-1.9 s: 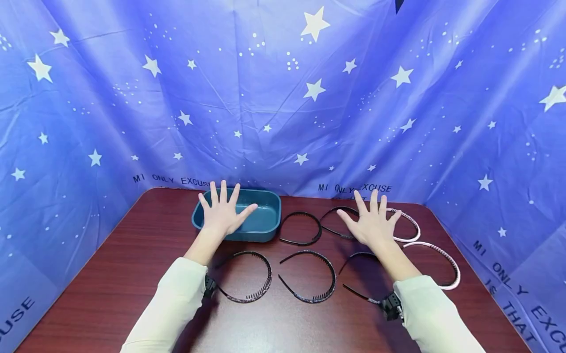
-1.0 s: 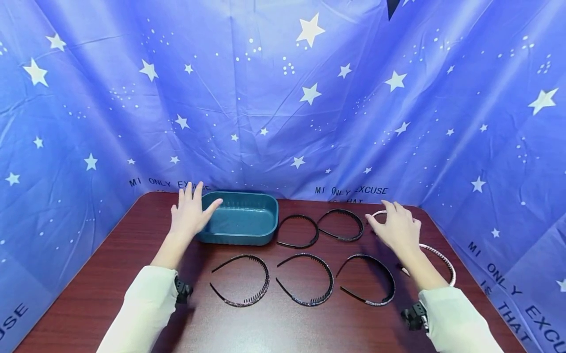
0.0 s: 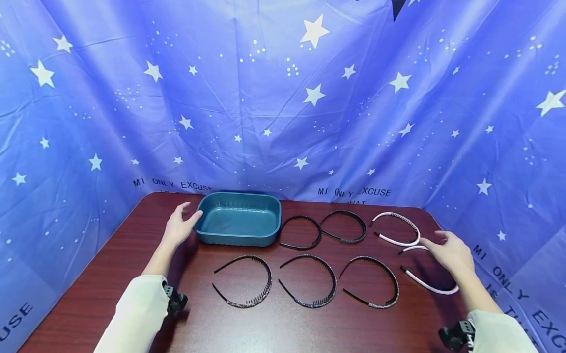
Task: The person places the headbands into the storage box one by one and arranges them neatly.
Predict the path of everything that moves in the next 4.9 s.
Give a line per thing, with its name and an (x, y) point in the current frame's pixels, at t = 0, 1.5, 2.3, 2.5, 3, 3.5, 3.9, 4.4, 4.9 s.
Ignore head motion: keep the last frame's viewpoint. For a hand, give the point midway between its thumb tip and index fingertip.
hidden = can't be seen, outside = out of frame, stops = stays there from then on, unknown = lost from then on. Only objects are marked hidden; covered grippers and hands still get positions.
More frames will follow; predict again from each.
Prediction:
white toothed headband: (429, 271) (430, 270) (430, 269) (429, 266) (428, 257) (414, 247) (405, 240) (393, 235) (375, 228)
right hand: (436, 237) (462, 271) (464, 271) (463, 269) (462, 259) (447, 248) (433, 239) (420, 235) (405, 226)

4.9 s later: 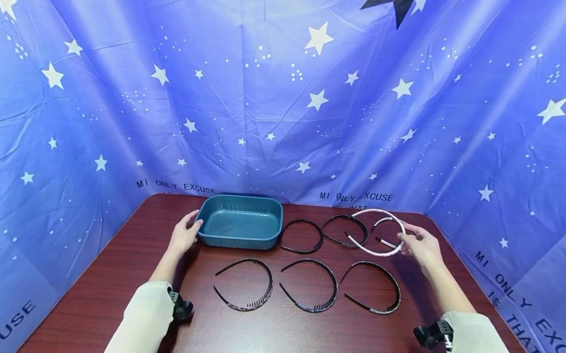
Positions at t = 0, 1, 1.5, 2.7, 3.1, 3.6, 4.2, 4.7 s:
white toothed headband: (377, 232) (344, 224) (325, 221) (287, 218) (276, 216) (264, 216) (258, 217) (258, 220)
right hand: (407, 231) (373, 220) (352, 217) (311, 212) (301, 210) (288, 210) (281, 212) (277, 213)

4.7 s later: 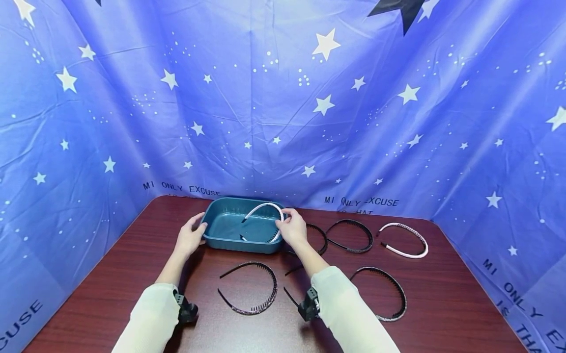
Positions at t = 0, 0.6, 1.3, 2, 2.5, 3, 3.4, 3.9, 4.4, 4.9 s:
right hand: (282, 217) (279, 219) (278, 222) (281, 221) (294, 223) (313, 227) (325, 233) (341, 238) (355, 246) (374, 259)

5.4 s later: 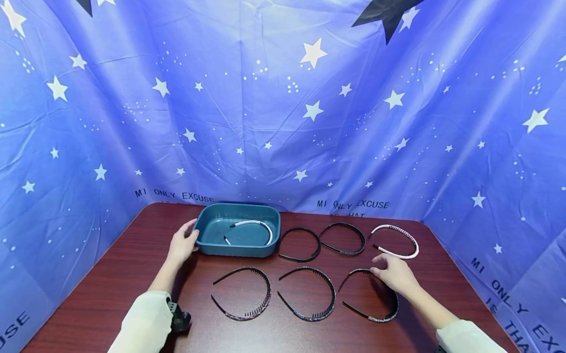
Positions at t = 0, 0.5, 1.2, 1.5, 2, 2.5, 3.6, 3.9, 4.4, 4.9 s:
black patterned headband: (370, 295) (370, 295) (370, 295) (370, 295) (370, 295) (370, 292) (357, 274) (350, 270) (338, 264) (328, 257)
right hand: (377, 268) (385, 274) (390, 282) (390, 284) (390, 284) (392, 282) (382, 265) (375, 261) (363, 255) (353, 250)

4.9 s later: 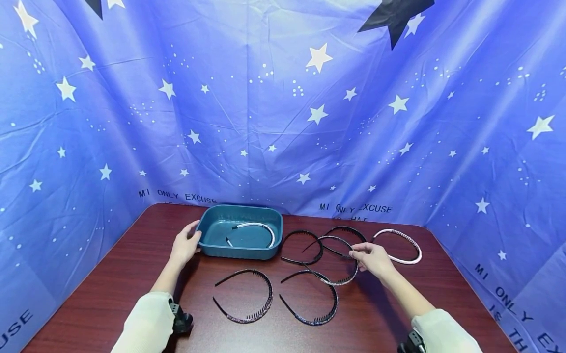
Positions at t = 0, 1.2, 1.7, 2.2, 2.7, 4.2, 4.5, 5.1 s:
black patterned headband: (331, 260) (312, 246) (305, 241) (299, 238) (292, 235) (273, 230) (266, 229) (260, 228)
right hand: (356, 253) (339, 238) (331, 232) (324, 230) (316, 226) (296, 221) (291, 221) (285, 221)

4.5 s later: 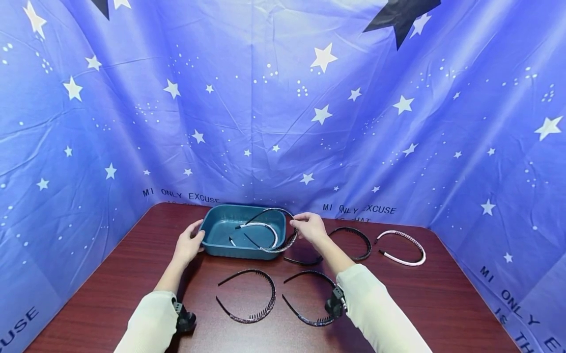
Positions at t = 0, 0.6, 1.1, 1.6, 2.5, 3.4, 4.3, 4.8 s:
black patterned headband: (270, 229) (263, 228) (263, 228) (261, 227) (260, 225) (259, 229) (259, 230) (258, 235)
right hand: (295, 221) (288, 222) (288, 222) (285, 221) (284, 220) (282, 222) stops

